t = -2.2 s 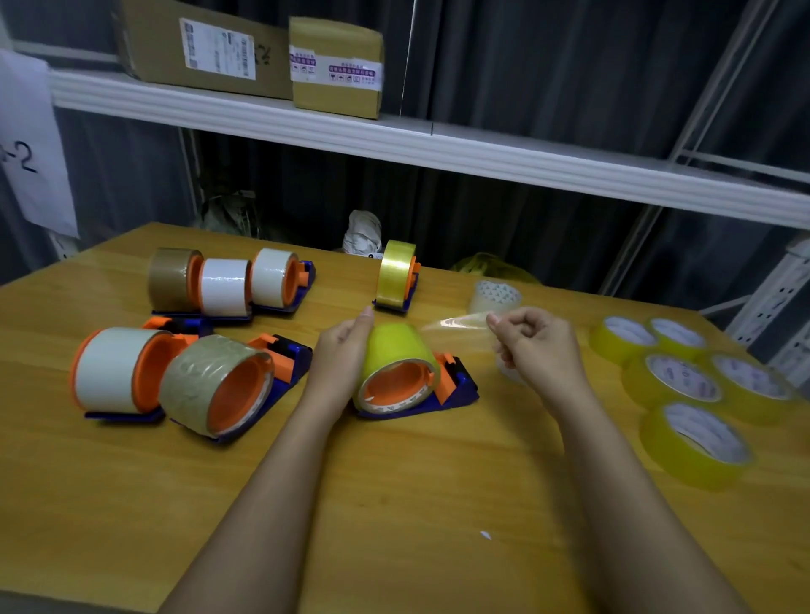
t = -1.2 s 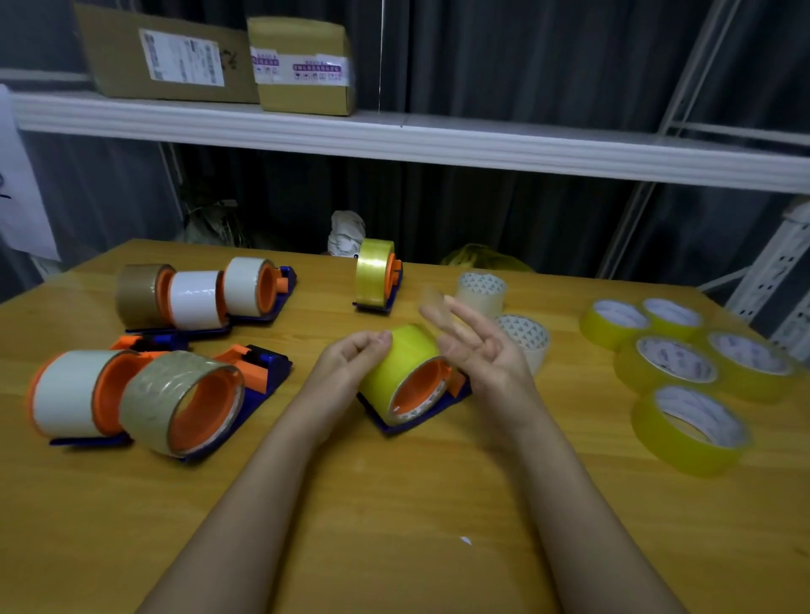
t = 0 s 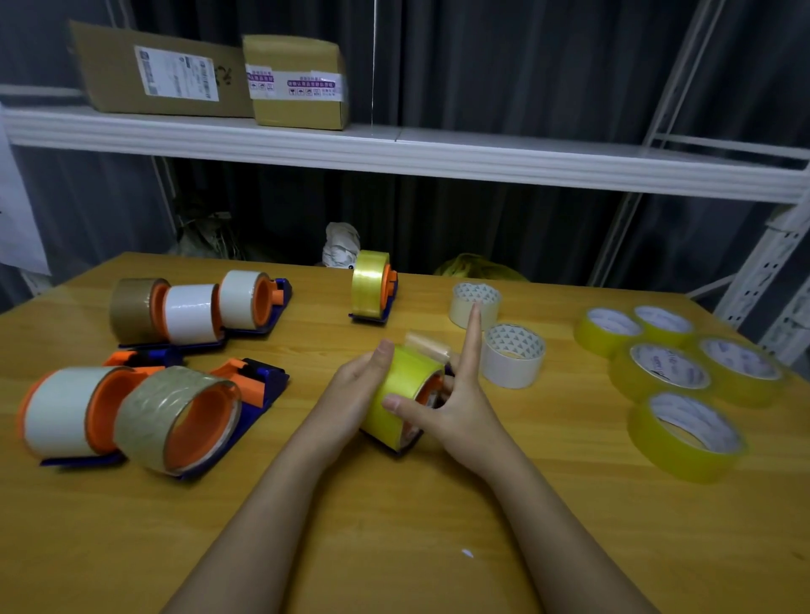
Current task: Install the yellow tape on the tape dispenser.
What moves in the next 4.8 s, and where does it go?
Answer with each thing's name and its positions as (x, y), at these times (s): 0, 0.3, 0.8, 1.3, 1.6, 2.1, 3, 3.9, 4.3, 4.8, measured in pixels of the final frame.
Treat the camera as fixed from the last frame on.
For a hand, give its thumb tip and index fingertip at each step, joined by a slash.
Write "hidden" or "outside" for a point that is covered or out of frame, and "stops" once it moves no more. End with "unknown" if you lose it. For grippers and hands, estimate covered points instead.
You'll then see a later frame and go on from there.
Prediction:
tape dispenser with yellow tape: (405, 396) (399, 387) (403, 364) (414, 365) (390, 362) (394, 354) (400, 364) (403, 380) (403, 382) (392, 367)
left hand: (389, 333)/(411, 359) (395, 346)/(403, 362) (416, 369)/(409, 364) (396, 353)/(404, 367) (346, 323)/(345, 361) (355, 317)/(358, 352) (366, 325)/(349, 376) (369, 333)/(366, 397) (377, 334)/(354, 391) (354, 323)/(343, 363)
right hand: (378, 398)/(479, 297) (464, 329)/(457, 311) (417, 379)/(420, 371) (446, 358)/(449, 361) (490, 339)/(488, 343) (487, 340)/(493, 345) (505, 322)/(503, 321) stops

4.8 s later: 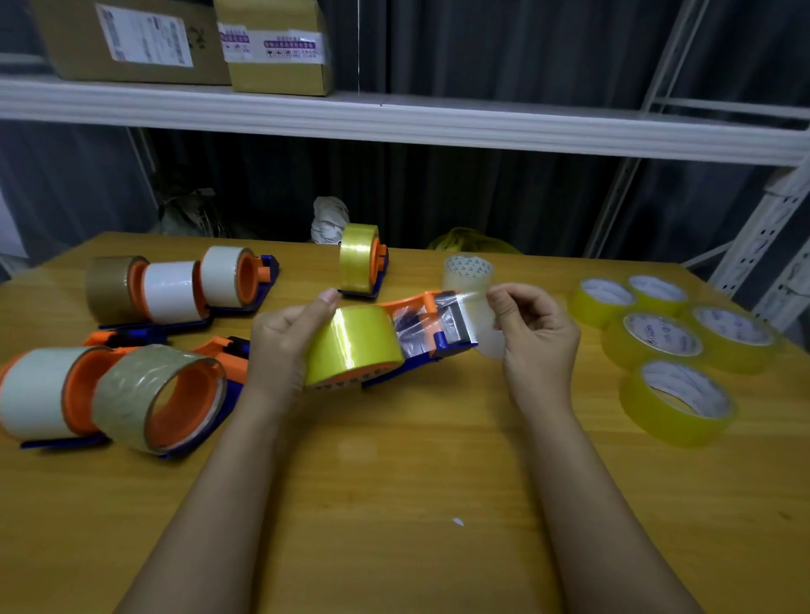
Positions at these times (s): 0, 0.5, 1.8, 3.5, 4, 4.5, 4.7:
tape dispenser with yellow tape: (377, 339) (381, 340) (377, 338) hidden (365, 320) (360, 311) (350, 307)
right hand: (494, 288)/(494, 290) (491, 297)/(482, 303) (496, 293)/(504, 283) (469, 298)/(455, 288) (451, 314)/(423, 273) (426, 341)/(436, 292) (431, 340)/(442, 279)

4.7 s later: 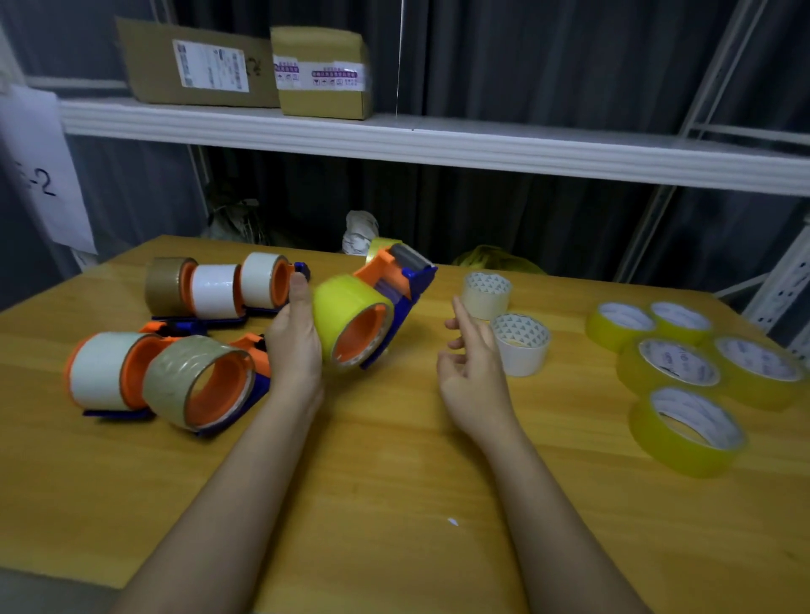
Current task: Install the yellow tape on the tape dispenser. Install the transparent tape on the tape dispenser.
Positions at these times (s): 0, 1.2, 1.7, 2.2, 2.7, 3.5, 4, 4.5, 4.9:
tape dispenser with yellow tape: (367, 311) (345, 281) (338, 279) stops
tape dispenser with wrinkled clear tape: (208, 382) (208, 382) (208, 382) (265, 366) (387, 361) (400, 361) (399, 359) (388, 348) (389, 354)
left hand: (296, 268)/(322, 306) (328, 254)/(320, 263) (308, 292)/(288, 292) (267, 325)/(248, 301) (394, 333)/(405, 289) (387, 336)/(376, 293) (383, 339)/(379, 298) (376, 322)/(375, 290) (380, 322)/(374, 292)
right hand: (442, 348)/(455, 290) (436, 348)/(432, 309) (410, 356)/(394, 329) (328, 345)/(336, 313) (390, 359)/(400, 307) (409, 371)/(417, 322) (407, 373)/(419, 325) (405, 362)/(417, 312) (402, 360)/(415, 307)

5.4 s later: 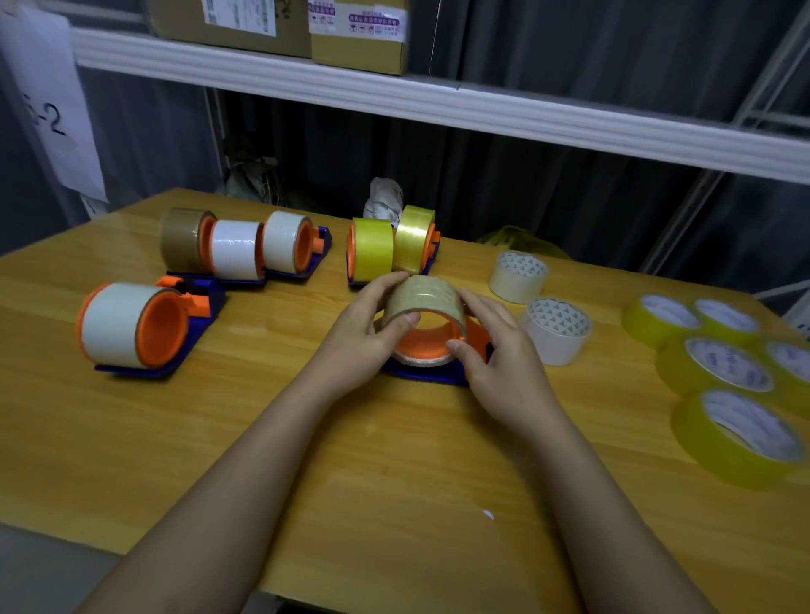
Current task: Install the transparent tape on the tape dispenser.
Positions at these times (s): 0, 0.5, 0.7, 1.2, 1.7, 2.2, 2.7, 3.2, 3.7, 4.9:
tape dispenser with wrinkled clear tape: (427, 327) (419, 332) (408, 332) (315, 344) (230, 339) stops
orange and blue tape dispenser: (149, 328) (149, 328) (179, 315) (222, 215) (184, 179) (430, 313) (427, 342) (430, 344) (430, 346) (414, 350)
nearly empty whitish tape roll: (128, 325) (128, 325) (155, 300) (177, 219) (139, 174) (416, 286) (415, 324) (422, 329) (422, 332) (445, 346)
left hand: (420, 311)/(413, 267) (220, 296)/(167, 268) (171, 306)/(118, 299) (149, 184)/(122, 152) (124, 141)/(76, 87) (414, 257)/(422, 226) (415, 305)/(403, 280) (412, 310)/(406, 273) (407, 311)/(415, 278) (418, 307)/(427, 308)
right hand: (447, 336)/(458, 279) (427, 318)/(431, 294) (399, 320)/(398, 293) (343, 340)/(320, 280) (316, 301)/(307, 255) (446, 286)/(446, 237) (426, 336)/(434, 288) (440, 349)/(444, 298) (437, 345)/(447, 304) (473, 318)/(454, 283)

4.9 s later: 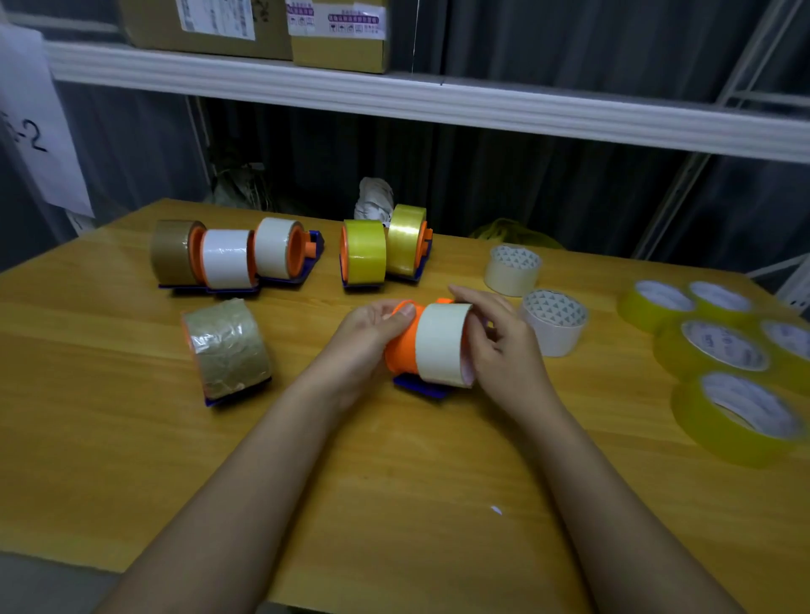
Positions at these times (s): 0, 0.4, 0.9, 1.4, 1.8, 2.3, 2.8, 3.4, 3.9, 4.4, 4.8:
orange and blue tape dispenser: (413, 349) (409, 335) (408, 322) (439, 327) (511, 321) (527, 335) (445, 329) (437, 343) (443, 351) stops
nearly empty whitish tape roll: (444, 344) (441, 331) (507, 318) (559, 340) (570, 343) stops
yellow tape roll: (737, 417) (737, 417) (737, 417) (737, 417) (737, 417) (697, 350) (489, 320) (450, 327) (447, 335) (440, 338) (440, 341)
left hand: (414, 307)/(424, 307) (415, 299)/(412, 270) (392, 280)/(391, 254) (426, 290)/(433, 262) (501, 280)/(513, 256) (515, 285)/(531, 263) (429, 283)/(443, 265) (412, 272)/(445, 290) (436, 294)/(441, 283) (424, 304)/(449, 312) (427, 318)/(446, 314)
right hand: (470, 314)/(449, 281) (419, 347)/(446, 285) (478, 323)/(518, 255) (520, 349)/(587, 277) (664, 378)/(753, 339) (633, 352)/(723, 282) (482, 286)/(496, 268) (429, 334)/(464, 280) (452, 317)/(456, 278) (434, 350)/(466, 273) (427, 376)/(455, 278)

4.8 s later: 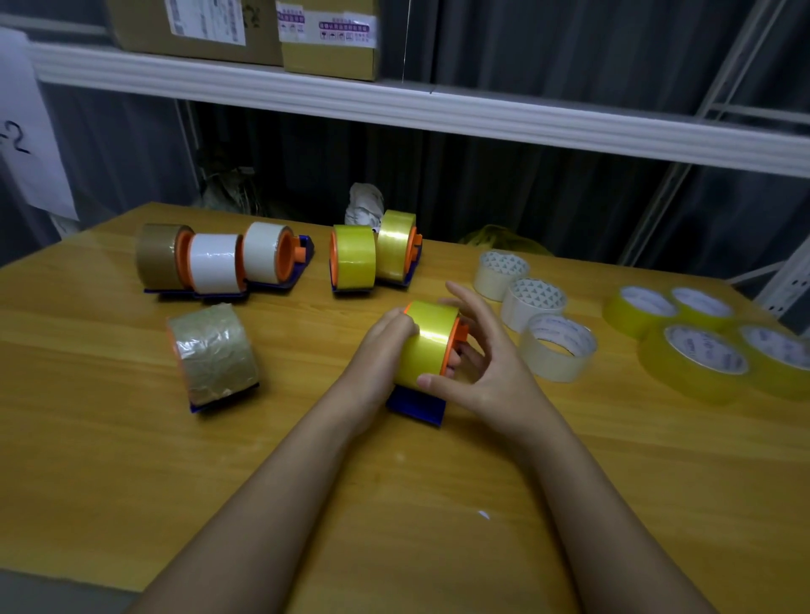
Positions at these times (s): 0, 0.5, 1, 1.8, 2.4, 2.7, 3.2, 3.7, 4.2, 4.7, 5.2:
left hand: (415, 323)/(434, 319) (430, 328)/(455, 319) (427, 326)/(451, 318) (415, 321)/(444, 321) (436, 348)/(450, 314) (440, 338)/(433, 300) (419, 332)/(441, 323) (419, 332)/(443, 325) (429, 329)/(444, 310) (417, 329)/(442, 314) (420, 327)/(445, 316)
right hand: (415, 381)/(443, 283) (447, 329)/(461, 282) (441, 331)/(449, 296) (427, 354)/(437, 302) (447, 325)/(444, 306) (431, 341)/(439, 298) (415, 384)/(446, 283) (409, 387)/(450, 277) (434, 339)/(466, 279) (423, 358)/(445, 294) (429, 351)/(442, 293)

